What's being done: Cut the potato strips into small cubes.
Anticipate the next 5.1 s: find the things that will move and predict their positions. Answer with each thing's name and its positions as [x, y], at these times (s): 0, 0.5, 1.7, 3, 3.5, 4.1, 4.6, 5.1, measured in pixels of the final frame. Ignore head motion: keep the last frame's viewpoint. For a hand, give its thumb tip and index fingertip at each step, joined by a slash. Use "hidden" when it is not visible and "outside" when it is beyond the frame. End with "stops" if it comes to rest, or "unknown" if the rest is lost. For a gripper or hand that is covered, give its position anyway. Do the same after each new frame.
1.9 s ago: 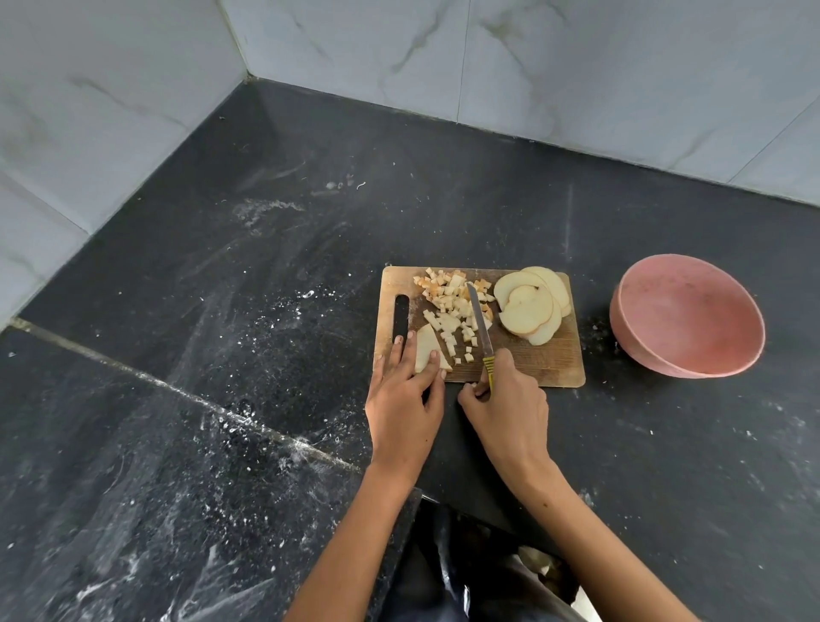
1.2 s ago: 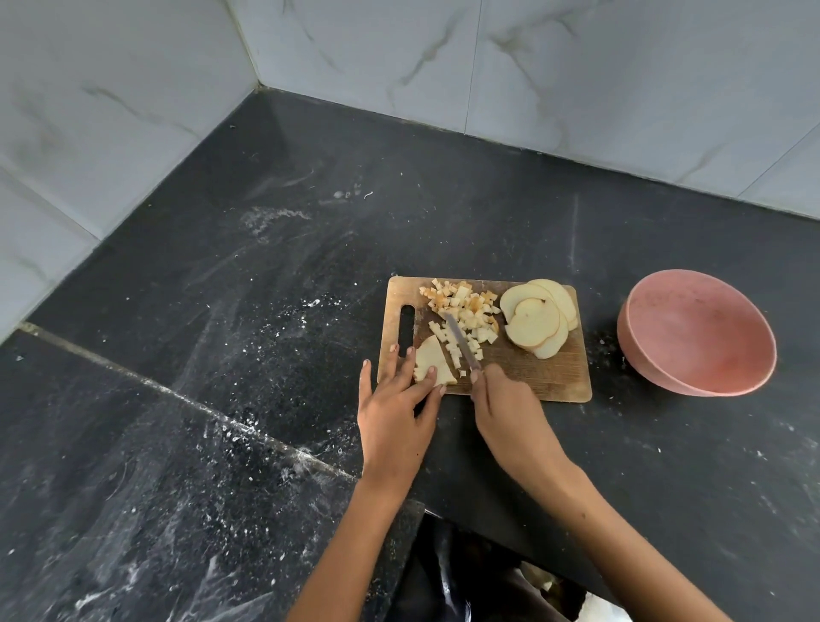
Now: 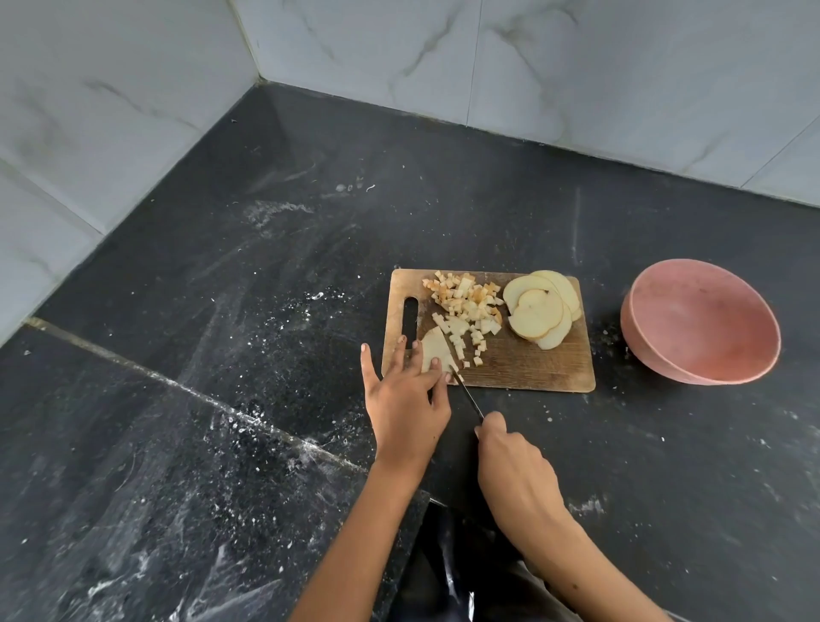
small knife with yellow striped handle: [482, 417] [491, 387] [486, 420] [474, 400] [492, 393] [453, 385] [461, 394] [496, 394]
left hand: [441, 374]/[441, 373] [442, 374]/[440, 365] [435, 373]/[439, 366] [433, 375]/[438, 379] [435, 374]/[438, 375] [428, 377]/[428, 378] [428, 378]/[429, 385] [429, 381]/[423, 377]
right hand: [482, 426]/[486, 438] [485, 390]/[496, 414] [487, 428]/[496, 442] [477, 410]/[484, 419] [487, 397]/[501, 418] [455, 395]/[461, 406] [465, 408]/[473, 413] [496, 398]/[514, 414]

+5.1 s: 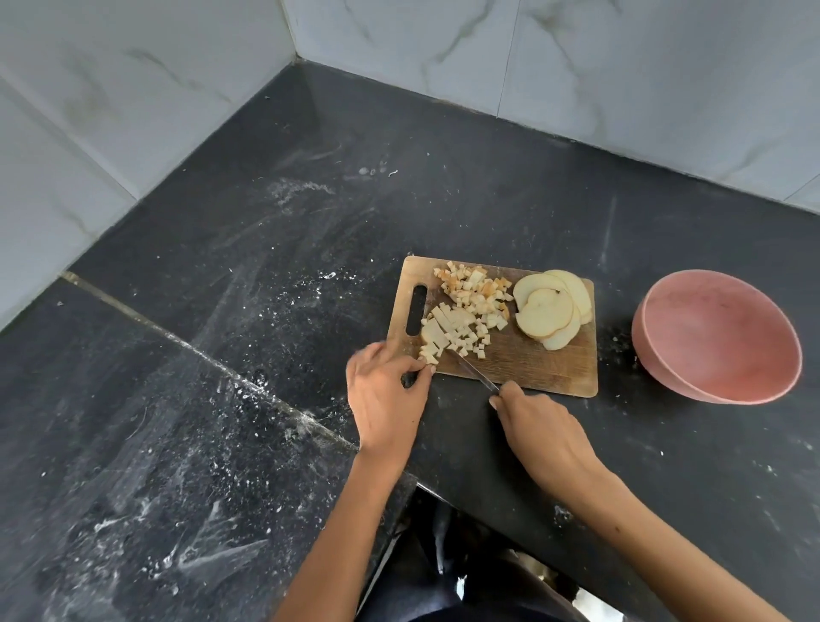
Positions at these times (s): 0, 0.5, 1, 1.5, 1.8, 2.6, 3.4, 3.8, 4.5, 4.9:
small knife with yellow striped handle: [493, 389] [504, 329] [505, 312] [498, 314] [496, 313] [432, 306] [455, 318] [490, 261] [514, 292] [540, 303]
pile of diced potato: [468, 308] [465, 312] [464, 306] [465, 307] [467, 304] [471, 276] [472, 275] [465, 283] [483, 276] [511, 283]
left hand: [429, 369]/[423, 365] [438, 362]/[424, 323] [434, 361]/[427, 324] [441, 358]/[436, 306] [445, 352]/[443, 310] [412, 343]/[424, 317] [414, 324]/[419, 305] [412, 294]/[416, 285] [402, 291]/[413, 291] [473, 282]/[480, 272]
right hand: [492, 392]/[510, 410] [480, 355]/[500, 356] [484, 342]/[500, 338] [465, 351]/[490, 339] [461, 350]/[484, 335] [426, 340]/[433, 307] [449, 347]/[457, 326] [474, 287]/[485, 279] [497, 308]/[510, 296] [538, 300]/[550, 329]

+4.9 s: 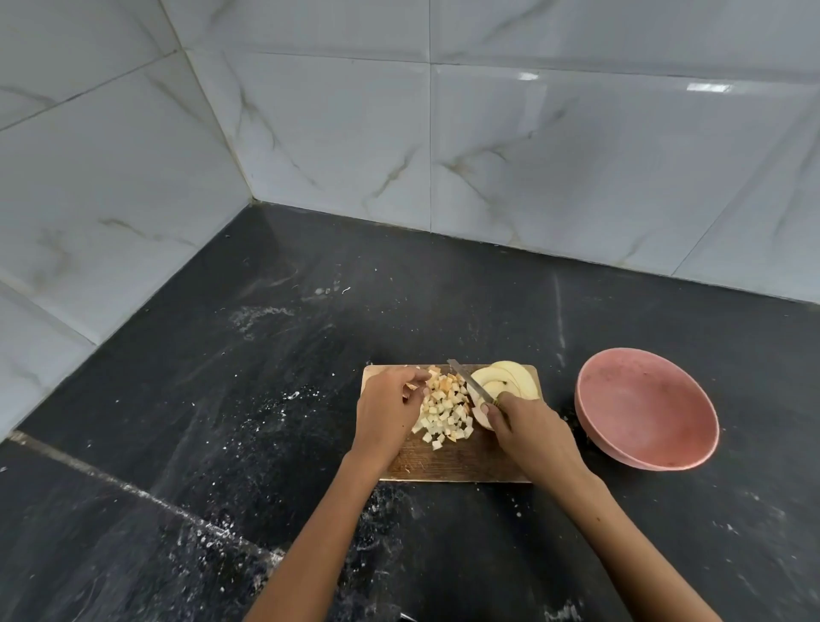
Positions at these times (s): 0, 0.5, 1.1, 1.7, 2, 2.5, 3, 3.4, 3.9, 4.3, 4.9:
small knife with yellow striped handle: [488, 399] [557, 428] [568, 439] [541, 451] [476, 475] [442, 456] [450, 454] [462, 447] [475, 447] [481, 446] [458, 455]
notched potato slice: [500, 394] [507, 405] [503, 393] [462, 421] [395, 472] [391, 473] [408, 469] stops
pile of diced potato: [443, 407] [467, 407] [467, 407] [467, 407] [467, 407] [437, 413] [433, 407] stops
left hand: [427, 385]/[432, 375] [519, 428]/[494, 376] [504, 401]/[489, 384] [442, 404]/[435, 389] [372, 466]/[361, 455] [371, 470]/[370, 465] [396, 464]/[390, 447] [374, 415]/[379, 395] [368, 406]/[376, 407] [408, 377]/[415, 375] [414, 473]/[394, 442]
right hand: [486, 396]/[502, 423] [545, 430]/[553, 456] [557, 441]/[572, 466] [533, 455]/[545, 479] [471, 474]/[489, 486] [436, 448]/[450, 463] [445, 454]/[464, 480] [461, 448]/[480, 476] [468, 445]/[485, 476] [475, 445]/[489, 476] [457, 460]/[461, 464]

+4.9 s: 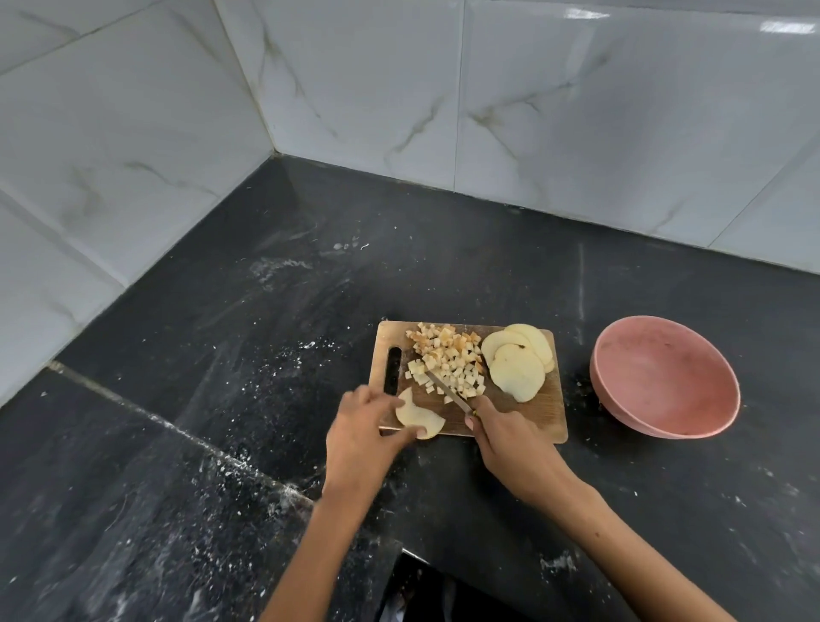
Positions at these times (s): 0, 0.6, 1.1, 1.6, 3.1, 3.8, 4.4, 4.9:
small knife with yellow striped handle: [468, 409] [445, 416] [446, 421] [493, 453] [481, 445] [481, 443] [445, 418] [453, 424]
left hand: [423, 423]/[405, 394] [430, 449]/[409, 425] [432, 445]/[404, 424] [431, 419]/[408, 396] [443, 407]/[444, 414] [428, 417]/[414, 387] [405, 402]/[400, 390] [411, 390]/[409, 391]
right hand: [466, 413]/[470, 418] [443, 418]/[448, 423] [462, 442]/[457, 434] [496, 466]/[505, 472] [477, 447]/[488, 466] [479, 447]/[494, 462] [442, 421]/[451, 434] [463, 441]/[463, 444]

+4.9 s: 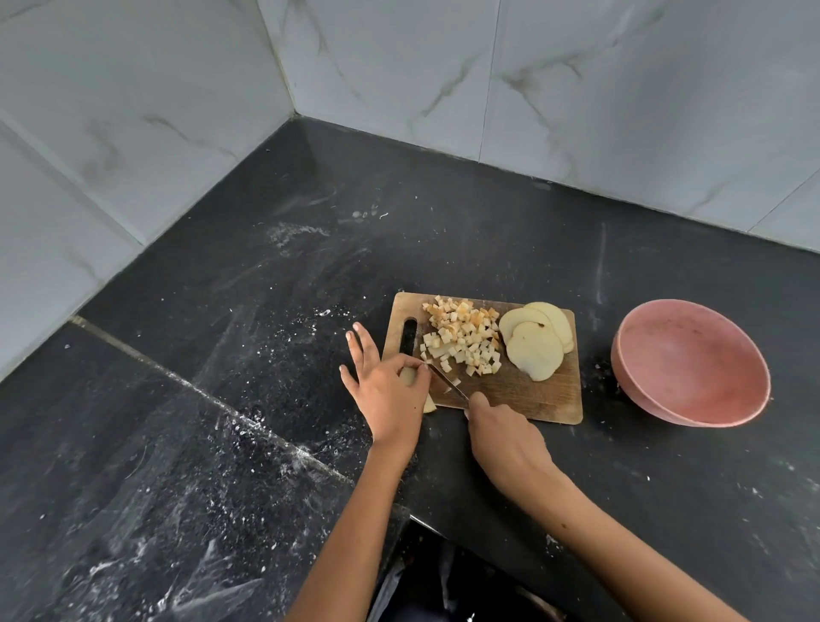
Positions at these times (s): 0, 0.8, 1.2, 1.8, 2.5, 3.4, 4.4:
small knife with yellow striped handle: [466, 399] [490, 419] [492, 421] [483, 400] [452, 394] [483, 438] [444, 389]
notched potato slice: [411, 381] [411, 381] [411, 381] [417, 399] [415, 394] [424, 393] [422, 392]
left hand: [425, 362]/[423, 364] [450, 383]/[450, 387] [431, 376]/[427, 360] [415, 390]/[405, 382] [415, 382]/[411, 381] stops
right hand: [475, 416]/[475, 419] [489, 427]/[500, 441] [491, 426]/[506, 446] [477, 403]/[491, 422] [451, 395]/[463, 414] [481, 443]/[490, 463] [453, 410]/[449, 402]

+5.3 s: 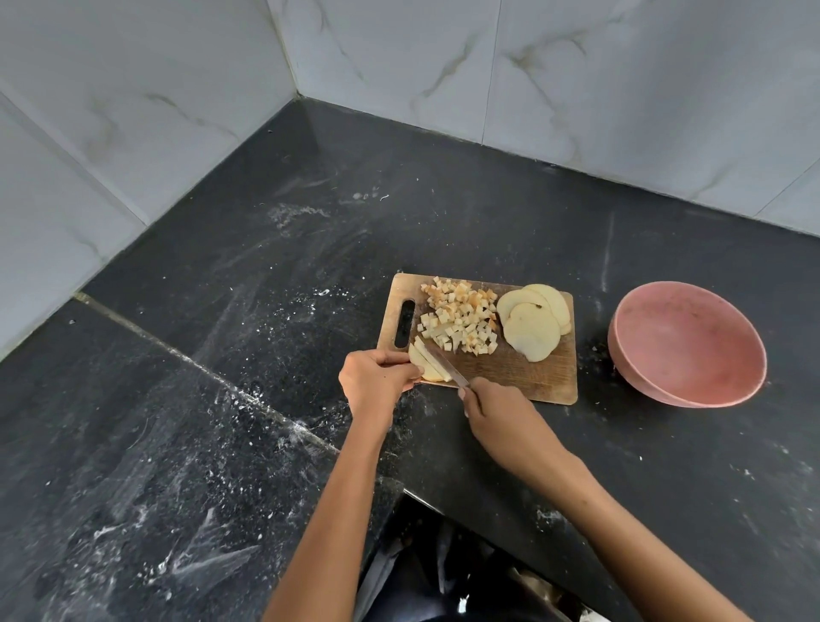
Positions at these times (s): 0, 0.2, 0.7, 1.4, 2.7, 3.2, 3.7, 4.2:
small knife with yellow striped handle: [465, 385] [445, 376] [465, 406] [452, 387] [513, 396] [523, 412] [482, 399] [471, 401]
left hand: [420, 372]/[413, 361] [419, 371]/[414, 362] [418, 371]/[414, 360] [420, 370]/[413, 360] [408, 365]/[417, 345] [430, 370]/[442, 351] [432, 377]/[442, 362] [437, 386]/[446, 371]
right hand: [459, 385]/[469, 412] [446, 378]/[452, 393] [482, 429]/[473, 418] [449, 389]/[459, 404] [505, 399]/[516, 424] [512, 412]/[520, 440] [477, 399]/[483, 420] [470, 410]/[471, 420]

